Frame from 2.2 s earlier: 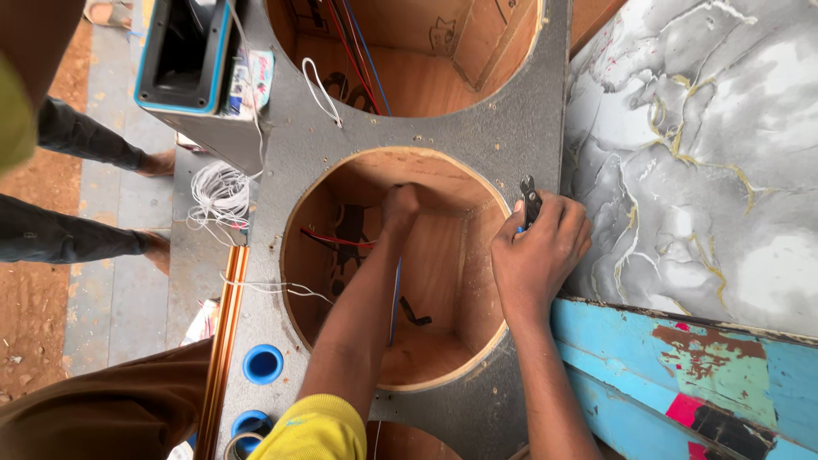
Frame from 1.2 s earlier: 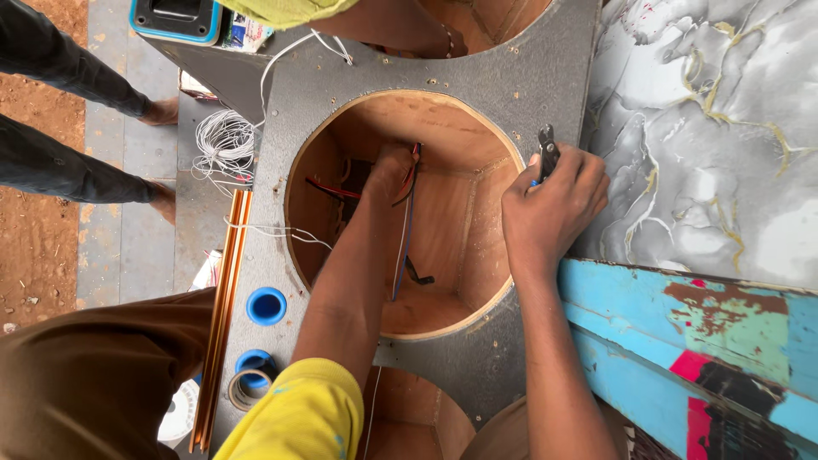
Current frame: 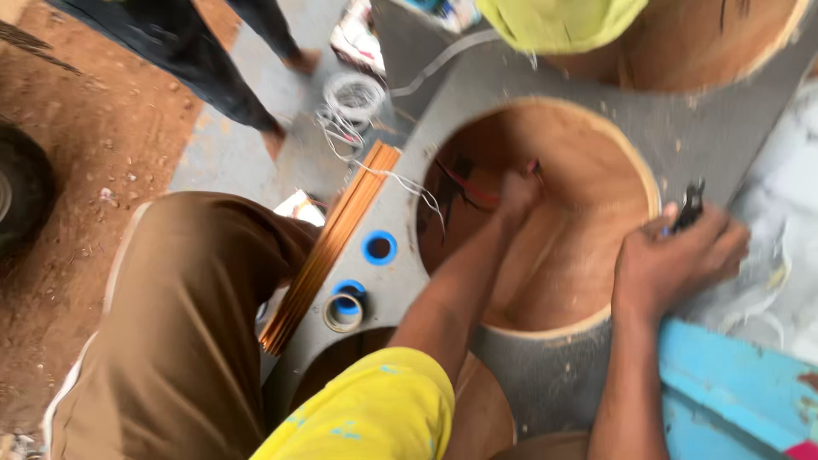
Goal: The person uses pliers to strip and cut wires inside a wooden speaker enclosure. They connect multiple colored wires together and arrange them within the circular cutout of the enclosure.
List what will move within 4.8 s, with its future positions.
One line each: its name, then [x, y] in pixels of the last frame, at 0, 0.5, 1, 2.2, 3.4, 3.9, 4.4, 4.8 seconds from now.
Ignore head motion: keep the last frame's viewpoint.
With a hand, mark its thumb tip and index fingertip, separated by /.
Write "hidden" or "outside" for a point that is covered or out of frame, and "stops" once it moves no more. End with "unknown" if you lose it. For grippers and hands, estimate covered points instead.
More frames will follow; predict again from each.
bunch of red, black and white wires: [488, 204] [467, 194] stops
left hand: [533, 166]/[532, 182] [533, 161]/[530, 165] [530, 160]/[532, 165] [523, 165]/[519, 175] [525, 167]/[527, 174] stops

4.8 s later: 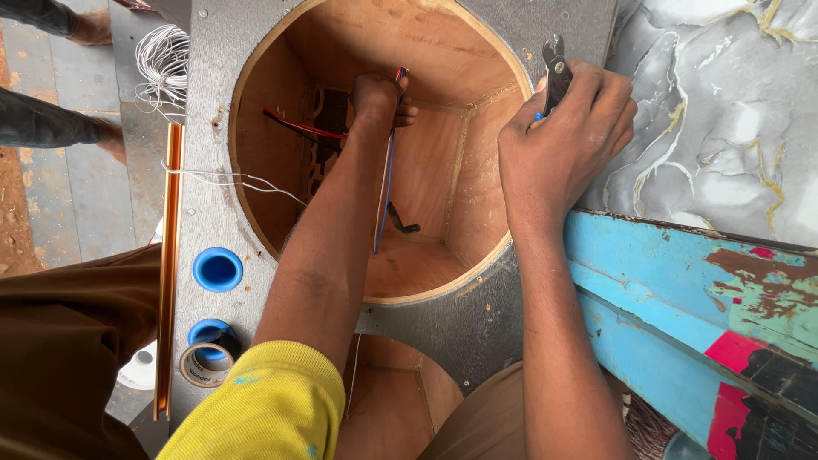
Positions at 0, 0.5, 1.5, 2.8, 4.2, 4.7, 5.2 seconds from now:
blue-handled wire stripper pliers: [557, 73] [555, 73] [552, 71] [534, 76] stops
bunch of red, black and white wires: [341, 137] [338, 136] [346, 135] [312, 166] [337, 151] [344, 153] [343, 146]
left hand: [393, 85]/[400, 82] [398, 82]/[402, 87] [392, 75]/[398, 81] [335, 142]/[313, 135] [384, 195]/[364, 179] [387, 199]/[367, 177] [375, 188]/[363, 169]
right hand: [547, 96]/[566, 77] [548, 93]/[563, 76] [538, 82]/[565, 70] [528, 92]/[551, 65] [521, 94]/[544, 68] [525, 93]/[546, 66] [516, 89]/[544, 69]

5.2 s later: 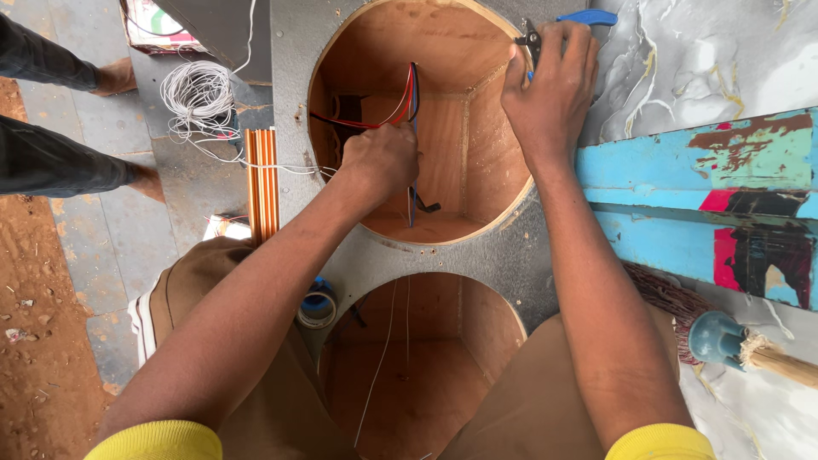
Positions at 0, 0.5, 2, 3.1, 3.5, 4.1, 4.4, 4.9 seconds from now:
blue-handled wire stripper pliers: [532, 41] [531, 41] [530, 37] outside stops
bunch of red, black and white wires: [390, 121] [369, 125] [367, 127] [378, 90] stops
long white wire: [252, 18] [252, 18] [252, 18] [252, 18] [252, 18] outside outside outside
left hand: [412, 159]/[397, 147] [410, 86]/[404, 76] [398, 72]/[402, 75] [421, 89]/[406, 76] outside outside outside outside
right hand: [520, 54]/[541, 34] [517, 57]/[541, 36] [517, 52]/[539, 28] [544, 45]/[567, 29] outside [393, 7]/[394, 13] outside outside

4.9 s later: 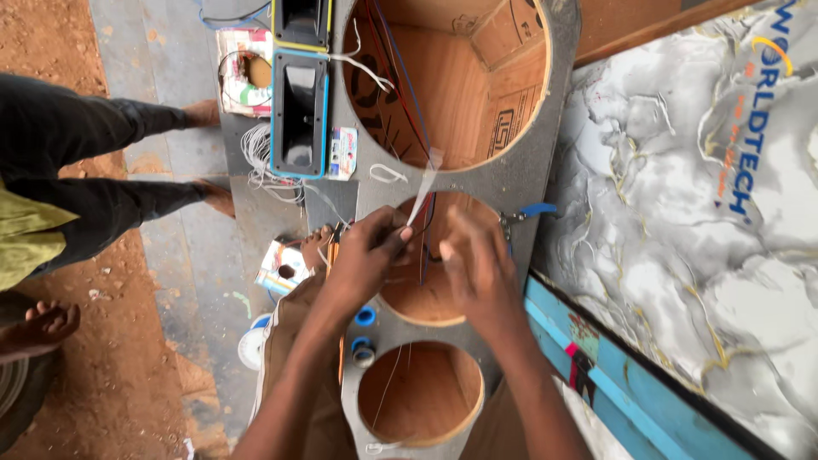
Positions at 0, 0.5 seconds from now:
long white wire: [412, 220] [372, 193]
left hand: [410, 229]/[409, 237] [368, 208]/[353, 208]
right hand: [439, 249]/[440, 219] [380, 198]/[376, 220]

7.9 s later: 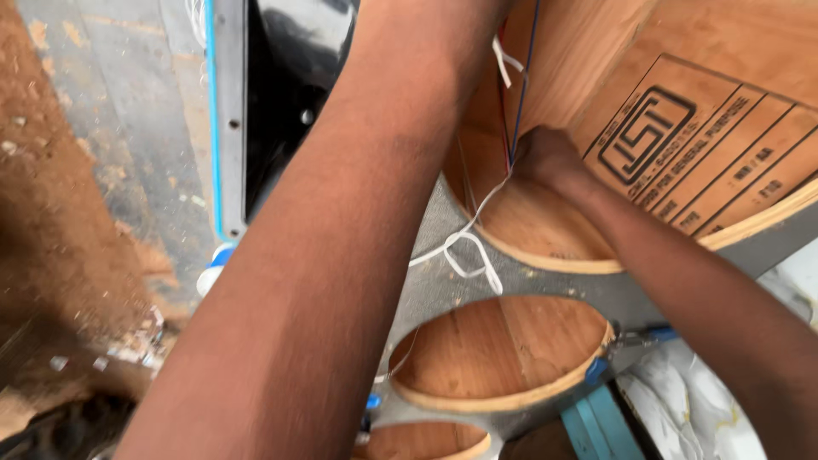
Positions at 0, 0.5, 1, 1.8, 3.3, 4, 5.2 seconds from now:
blue-handled wire stripper pliers: [619, 339] [619, 339] [619, 339] [619, 339] [619, 339] [619, 339] [482, 369]
long white wire: [486, 202] [487, 173] [419, 410] [395, 137] [468, 359] outside outside
right hand: [515, 166]/[521, 160] [509, 166]/[524, 168] [581, 317]/[575, 311] [505, 194]/[507, 183] [491, 327]/[483, 323] [573, 387]/[616, 411] [468, 405]/[478, 405]

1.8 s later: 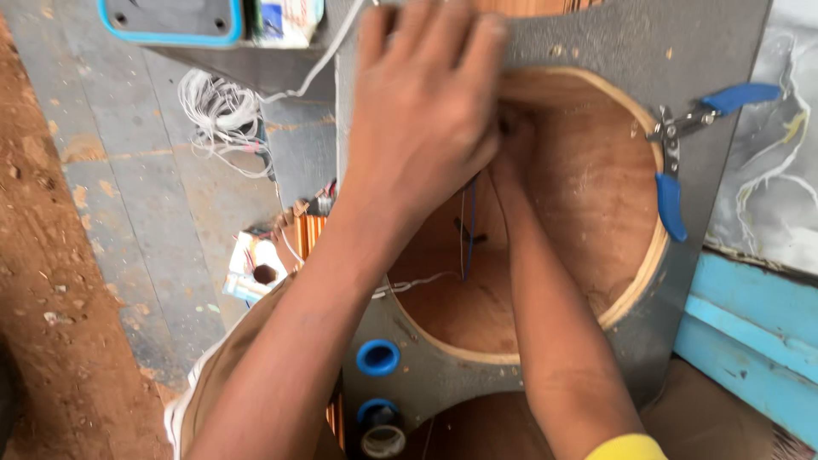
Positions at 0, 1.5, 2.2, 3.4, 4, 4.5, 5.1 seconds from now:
blue-handled wire stripper pliers: [674, 132] [674, 132] [674, 132] [517, 251] stops
long white wire: [339, 41] [484, 215] [538, 354] [505, 348] [508, 339] [510, 359] [512, 349]
left hand: [478, 96]/[483, 37] [518, 199]/[505, 221] [540, 349]/[529, 373] [486, 251]/[485, 264] [490, 240]/[482, 260] [502, 256]/[496, 265] [502, 253]/[494, 261]
right hand: [485, 115]/[483, 104] [517, 225]/[505, 226] [641, 205]/[713, 181] [511, 288]/[526, 283] [511, 290]/[522, 282] [509, 282]/[515, 271] [506, 280]/[514, 277]

